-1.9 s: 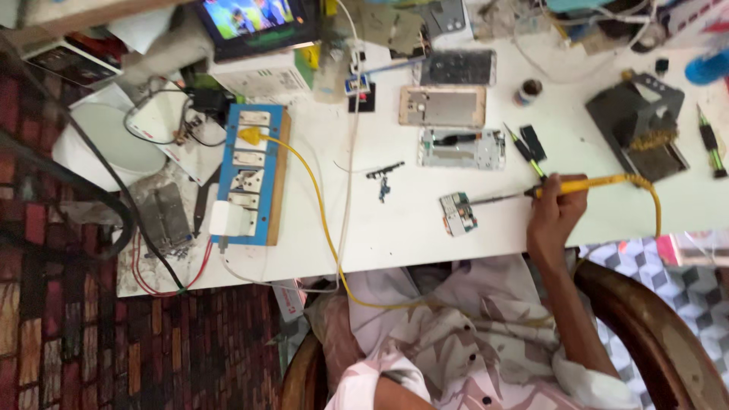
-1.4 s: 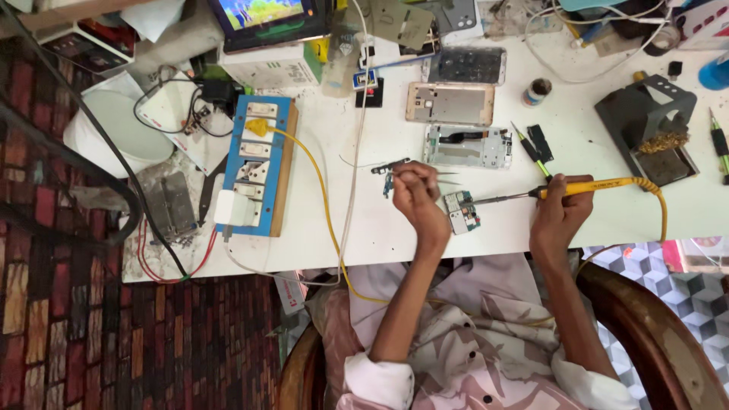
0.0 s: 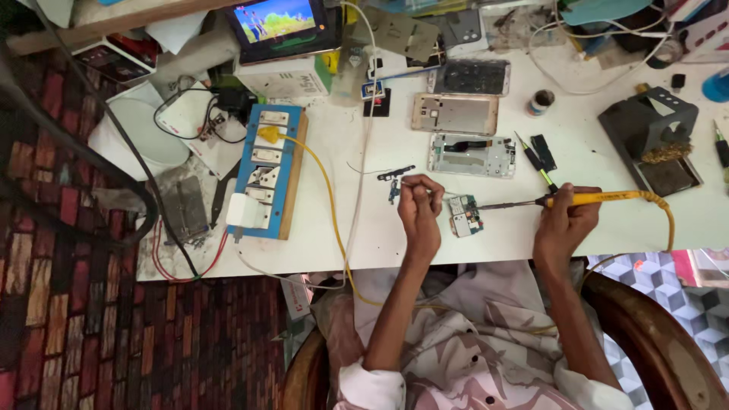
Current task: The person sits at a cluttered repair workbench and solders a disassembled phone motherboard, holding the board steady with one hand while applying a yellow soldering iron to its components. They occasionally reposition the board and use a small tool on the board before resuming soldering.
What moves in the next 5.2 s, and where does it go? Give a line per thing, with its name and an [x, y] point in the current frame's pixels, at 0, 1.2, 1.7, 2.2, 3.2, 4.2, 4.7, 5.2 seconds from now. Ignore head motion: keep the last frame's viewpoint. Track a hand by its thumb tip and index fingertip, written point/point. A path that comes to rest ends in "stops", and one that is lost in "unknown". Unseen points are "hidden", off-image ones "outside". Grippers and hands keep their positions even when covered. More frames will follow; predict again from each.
yellow soldering iron: [579, 198] [579, 200] [583, 200] [587, 203] [590, 210] [585, 204] stops
left hand: [418, 182]/[430, 185] [420, 188]/[431, 192] [428, 187]/[437, 194] [432, 186]/[439, 196] stops
right hand: [568, 185]/[565, 193] [569, 186]/[566, 195] [573, 187]/[569, 195] [579, 188]/[578, 196] [582, 196]/[578, 204] [577, 190]/[575, 198] stops

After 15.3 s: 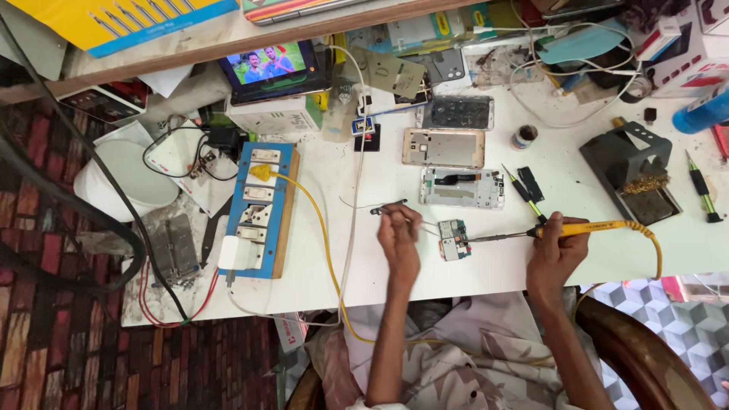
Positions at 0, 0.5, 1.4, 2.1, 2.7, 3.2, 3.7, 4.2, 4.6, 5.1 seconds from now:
metal tweezers: [419, 224] [320, 71] hidden [328, 88] [398, 220] [418, 231] [420, 230] [422, 225] [425, 217] [420, 230]
left hand: [398, 210]/[411, 215] [329, 91]/[303, 55] [324, 97]/[298, 51] [335, 106]/[323, 90] [378, 202]/[382, 187] [402, 221]/[408, 210] [415, 222]/[419, 225] [415, 213]/[422, 216] [417, 208]/[425, 207] [413, 222]/[420, 222]

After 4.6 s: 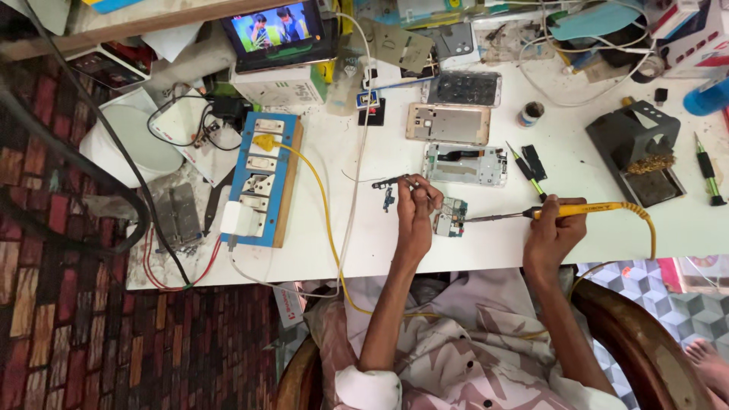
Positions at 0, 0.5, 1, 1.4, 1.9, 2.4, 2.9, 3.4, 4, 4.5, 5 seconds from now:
metal tweezers: [427, 196] [421, 208] [419, 209] [422, 210] [423, 213] [424, 212] [427, 210] [430, 209] [429, 203] stops
left hand: [419, 186]/[427, 186] [414, 200]/[422, 201] [414, 201]/[421, 203] [417, 205]/[424, 207] [418, 205]/[423, 210] [419, 205]/[425, 208] [424, 206]/[430, 211] [422, 205]/[431, 212] [424, 196]/[431, 203] stops

